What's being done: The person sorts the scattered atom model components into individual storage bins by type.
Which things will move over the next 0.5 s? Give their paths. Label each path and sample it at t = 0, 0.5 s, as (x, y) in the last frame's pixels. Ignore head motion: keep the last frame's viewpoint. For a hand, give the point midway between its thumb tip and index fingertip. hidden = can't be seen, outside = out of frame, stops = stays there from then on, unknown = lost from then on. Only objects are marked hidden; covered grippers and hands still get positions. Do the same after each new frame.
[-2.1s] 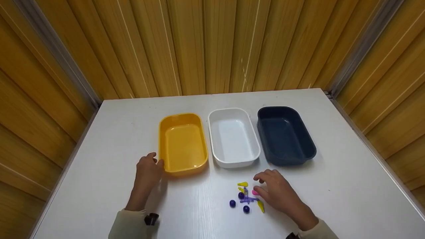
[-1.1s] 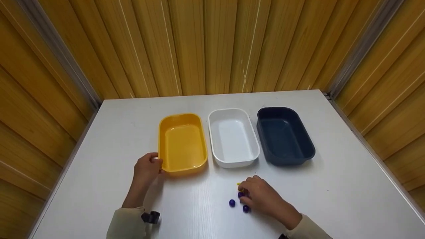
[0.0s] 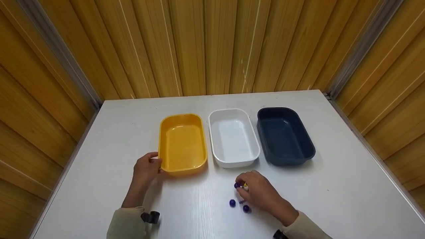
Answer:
purple atom ball: (237, 185) (222, 174)
right hand: (240, 189) (225, 178)

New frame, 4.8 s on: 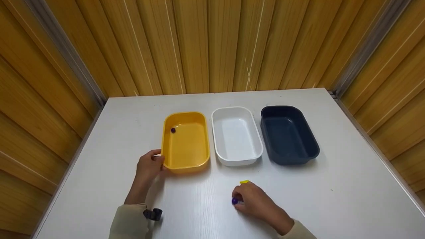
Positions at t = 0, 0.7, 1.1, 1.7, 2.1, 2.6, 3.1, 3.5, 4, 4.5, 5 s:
purple atom ball: (234, 201) (230, 197) (222, 185) (209, 168) (204, 161) (171, 141) stops
right hand: (237, 205) (233, 201) (226, 189) (212, 172) (207, 165) (207, 164) (216, 174) (223, 182) (232, 189) (242, 197) (246, 206)

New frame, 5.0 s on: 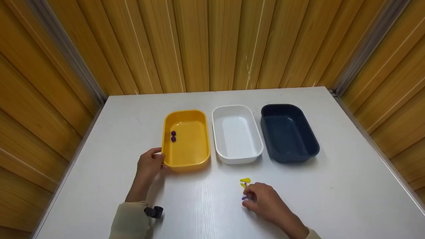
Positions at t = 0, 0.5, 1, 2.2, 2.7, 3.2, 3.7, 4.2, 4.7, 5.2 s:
purple atom ball: (248, 204) (248, 204) (249, 204) (230, 188) (216, 175) (204, 163) (198, 160) (173, 163) stops
right hand: (247, 204) (250, 208) (251, 209) (235, 191) (221, 177) (209, 166) (204, 164) (209, 168) (217, 172) (228, 175)

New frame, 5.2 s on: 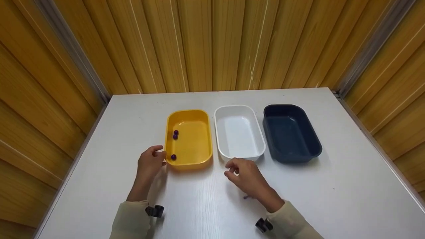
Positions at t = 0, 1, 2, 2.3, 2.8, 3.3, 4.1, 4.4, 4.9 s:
yellow teardrop model piece: hidden hidden (264, 200) (264, 200) (263, 201) (262, 202) (264, 196) (264, 187) (262, 167)
left hand: (167, 151) (185, 145) (216, 147) (220, 147) stops
right hand: (230, 174) (251, 183) (267, 204) (269, 206) (269, 209) (270, 208) (272, 202) (272, 193) (269, 173)

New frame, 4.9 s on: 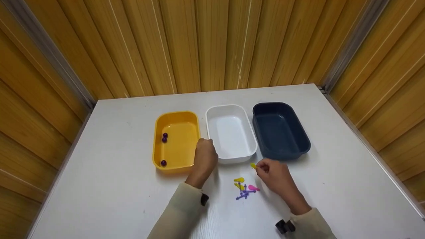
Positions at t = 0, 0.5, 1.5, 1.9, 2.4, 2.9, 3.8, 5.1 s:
yellow teardrop model piece: (254, 166) (250, 154) (236, 148) stops
pink teardrop model piece: (253, 188) (253, 188) (253, 188) (253, 188) (253, 188) (251, 187) (252, 186) (243, 159)
right hand: (261, 171) (256, 159) (257, 168) (258, 175) (259, 184) (259, 190) (261, 190) (251, 163)

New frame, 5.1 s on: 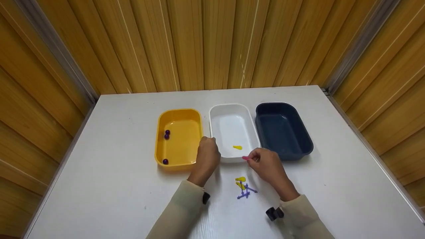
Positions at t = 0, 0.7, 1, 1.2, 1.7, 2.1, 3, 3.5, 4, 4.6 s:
pink teardrop model piece: (246, 158) (243, 152) (237, 153) stops
yellow teardrop model piece: (241, 179) (241, 179) (241, 179) (241, 179) (241, 179) (241, 179) (240, 179) (240, 178) (241, 177) (243, 168)
right hand: (253, 163) (250, 156) (249, 156) (250, 156) (248, 169) (249, 177) (248, 182) (248, 181) (249, 179) (252, 171)

